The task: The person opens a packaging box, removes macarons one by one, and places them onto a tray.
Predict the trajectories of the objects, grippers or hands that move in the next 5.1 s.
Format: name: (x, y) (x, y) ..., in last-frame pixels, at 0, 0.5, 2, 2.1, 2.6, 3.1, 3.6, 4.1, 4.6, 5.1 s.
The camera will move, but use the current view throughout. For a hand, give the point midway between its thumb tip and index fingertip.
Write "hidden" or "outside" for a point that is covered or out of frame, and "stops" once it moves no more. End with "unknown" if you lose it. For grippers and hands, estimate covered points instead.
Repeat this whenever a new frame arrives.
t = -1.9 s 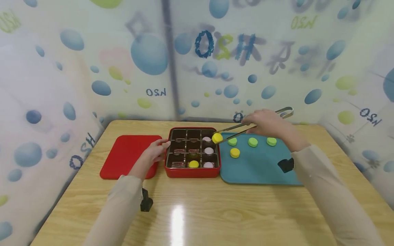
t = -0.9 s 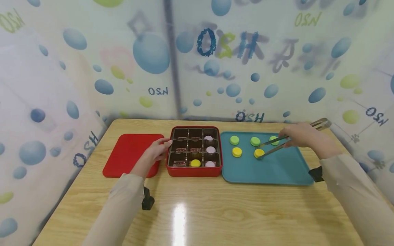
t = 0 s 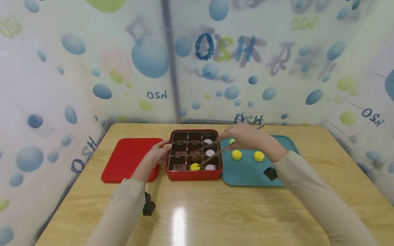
metal tongs: (225, 142) (214, 138) (245, 131) (254, 130) (296, 133) (307, 138) (308, 139) (281, 137) (241, 127) (230, 123)
yellow macaron: (195, 167) (195, 167) (213, 150) (220, 149) (261, 148) (280, 155) stops
right hand: (220, 147) (206, 147) (235, 140) (242, 139) (283, 142) (297, 145) (298, 146) (268, 142) (232, 130) (223, 130)

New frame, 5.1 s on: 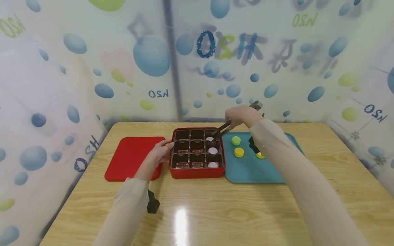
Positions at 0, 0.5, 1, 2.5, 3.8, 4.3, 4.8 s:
metal tongs: (233, 121) (228, 123) (236, 125) (273, 141) (262, 137) (244, 133) (229, 134)
pale purple macaron: (210, 139) (210, 139) (211, 135) (243, 159) (246, 167) stops
right hand: (226, 127) (222, 131) (227, 129) (262, 149) (250, 142) (236, 137) (226, 140)

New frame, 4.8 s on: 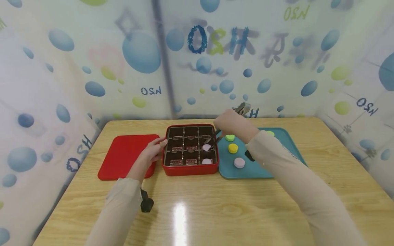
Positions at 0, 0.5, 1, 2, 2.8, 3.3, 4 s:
metal tongs: (222, 131) (222, 131) (237, 127) (287, 134) (286, 137) (247, 137) (225, 141)
pale purple macaron: (206, 147) (206, 146) (209, 142) (255, 152) (262, 162) stops
right hand: (219, 136) (216, 137) (230, 134) (274, 142) (273, 143) (238, 141) (220, 147)

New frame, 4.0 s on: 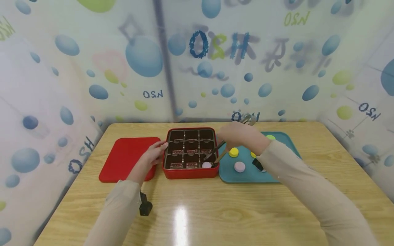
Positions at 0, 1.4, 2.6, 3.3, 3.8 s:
metal tongs: (225, 145) (252, 136) (314, 151) (324, 148) hidden
pale purple macaron: (207, 165) (219, 150) (279, 165) (285, 171) (285, 171)
right hand: (220, 151) (242, 143) (300, 157) (306, 150) unknown

